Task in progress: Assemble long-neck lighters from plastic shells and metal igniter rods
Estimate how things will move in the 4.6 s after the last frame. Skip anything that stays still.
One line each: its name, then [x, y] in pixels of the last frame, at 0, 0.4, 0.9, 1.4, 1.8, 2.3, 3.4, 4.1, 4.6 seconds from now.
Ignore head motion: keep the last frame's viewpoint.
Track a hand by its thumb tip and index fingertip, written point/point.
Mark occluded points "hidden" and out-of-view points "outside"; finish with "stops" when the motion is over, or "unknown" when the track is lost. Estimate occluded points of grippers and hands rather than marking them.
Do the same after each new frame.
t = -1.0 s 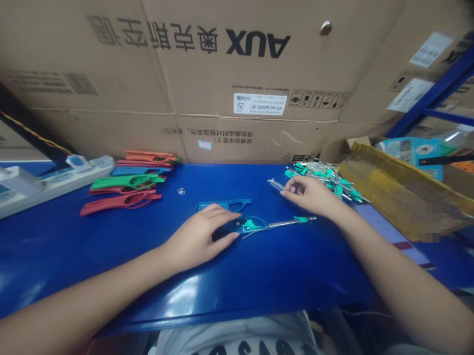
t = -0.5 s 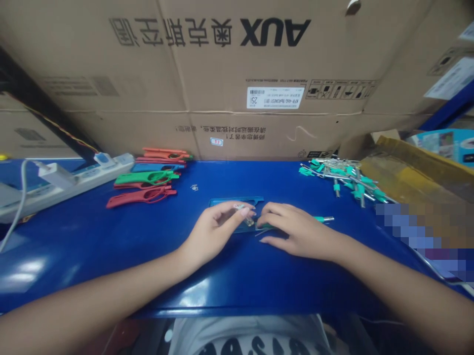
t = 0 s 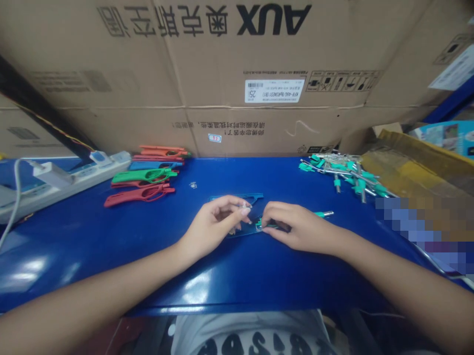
small clear gas tank: [242, 208] [244, 215] [250, 224] [252, 226] stops
left hand: [253, 210]/[249, 208] [249, 212]/[257, 211] [255, 223]/[258, 221] [257, 227]/[260, 224] stops
right hand: [266, 230]/[264, 231] [266, 222]/[268, 222] [263, 224]/[264, 226] [263, 225]/[257, 227] [263, 225]/[260, 228] [263, 226]/[261, 231] [265, 221]/[267, 224] stops

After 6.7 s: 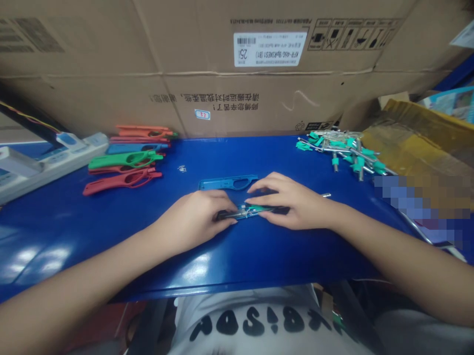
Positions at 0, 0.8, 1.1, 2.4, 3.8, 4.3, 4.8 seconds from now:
blue lighter shell cover: [227, 182] [227, 182] [227, 182] [227, 182] [253, 201] [252, 202] [250, 197]
blue lighter body with metal igniter rod: [253, 211] [254, 209] [254, 210] [259, 205] [257, 207] [257, 206] [256, 200]
left hand: [234, 220]/[239, 215] [234, 219]/[239, 216] [234, 220]/[239, 214] [239, 215]/[256, 211] [238, 212]/[245, 197] [237, 214]/[243, 201] [237, 207]/[240, 198]
right hand: [263, 213]/[247, 207] [270, 232]/[244, 213] [265, 212]/[249, 203] [272, 185]/[258, 186] [264, 209]/[258, 194] [261, 211]/[255, 196] [262, 203]/[259, 199]

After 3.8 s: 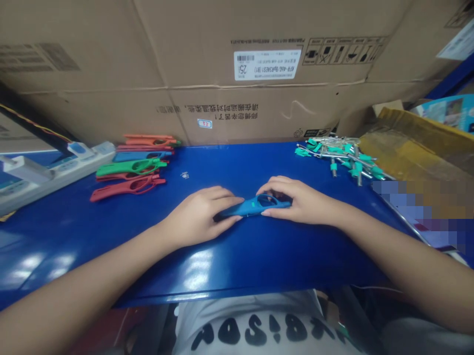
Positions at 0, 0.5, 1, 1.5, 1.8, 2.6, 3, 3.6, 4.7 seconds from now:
blue lighter shell cover: [254, 206] [253, 208] [250, 202] [251, 195] [251, 206] [246, 200] [243, 197] [243, 203] [248, 199]
blue lighter body with metal igniter rod: [258, 212] [258, 212] [256, 205] [257, 198] [259, 211] [255, 202] [252, 199] [251, 205] [259, 200]
left hand: [240, 217]/[246, 202] [238, 219]/[244, 206] [238, 212]/[241, 204] [236, 204]/[235, 202] [243, 217]/[239, 199] [236, 212]/[233, 203] [231, 206]/[228, 202] [239, 213]/[230, 218] [236, 209]/[238, 196]
right hand: [264, 214]/[258, 199] [261, 217]/[256, 201] [263, 208]/[260, 204] [268, 199]/[269, 197] [266, 202]/[272, 209] [271, 200]/[274, 202] [270, 206]/[269, 189] [270, 202]/[262, 199] [277, 198]/[279, 195]

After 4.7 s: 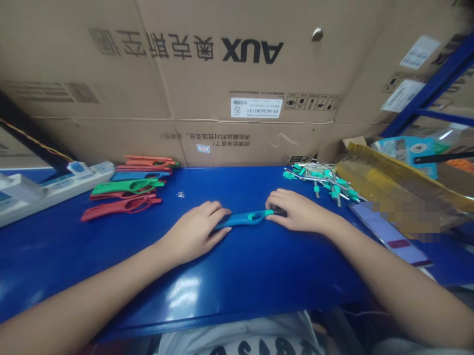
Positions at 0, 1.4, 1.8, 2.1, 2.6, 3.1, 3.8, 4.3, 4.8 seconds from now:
black and yellow screwdriver: hidden hidden [332, 154] [272, 141] [193, 173] [193, 173] [196, 169] [197, 170] [203, 171]

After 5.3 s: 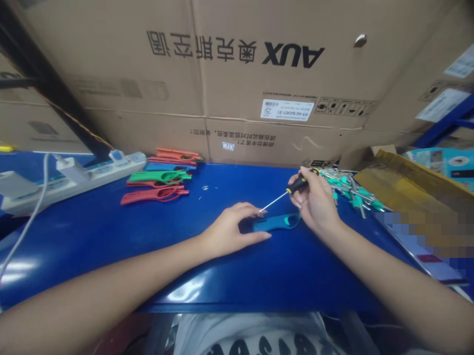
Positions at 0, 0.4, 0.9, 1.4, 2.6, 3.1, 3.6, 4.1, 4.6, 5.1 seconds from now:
black and yellow screwdriver: [293, 187] [293, 194] [295, 195] [298, 197] [284, 192] [283, 194] [284, 195] [283, 196] stops
left hand: [269, 238]/[269, 216] [267, 224]/[266, 222] [266, 227]/[266, 225] [267, 231]/[267, 229] [262, 237]/[266, 218] [262, 235]/[267, 219] [262, 235]/[267, 219] [262, 235]/[266, 219] [262, 236]/[266, 220] [264, 237]/[260, 225]
right hand: [300, 168]/[301, 175] [297, 176]/[301, 179] [298, 176]/[304, 179] [299, 179]/[306, 180] [274, 194]/[280, 169] [274, 198]/[281, 172] [274, 200]/[282, 174] [272, 203]/[280, 177] [271, 202]/[272, 172] [269, 207]/[276, 176]

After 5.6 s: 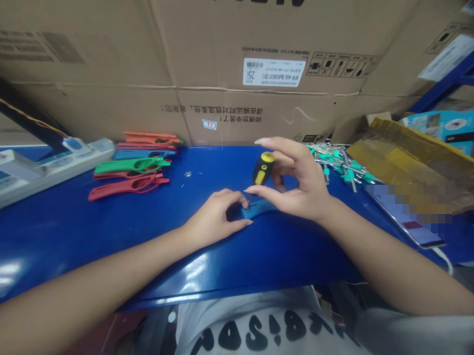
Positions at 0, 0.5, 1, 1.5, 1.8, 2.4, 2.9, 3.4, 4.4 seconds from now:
black and yellow screwdriver: [260, 177] [256, 177] [259, 173] [256, 176] [258, 173] [267, 179] [260, 175] [270, 176] [261, 180]
left hand: [252, 221]/[247, 210] [251, 221]/[247, 211] [252, 221]/[248, 211] [252, 222]/[248, 211] [252, 221]/[249, 210] [242, 198]/[247, 201] [241, 200]/[245, 194] [251, 221]/[257, 203] [251, 221]/[257, 206]
right hand: [253, 190]/[252, 150] [258, 183]/[241, 149] [258, 177]/[249, 140] [255, 184]/[248, 152] [257, 179]/[245, 146] [263, 179]/[250, 153] [270, 171]/[250, 145] [260, 179]/[258, 155] [265, 175]/[249, 152]

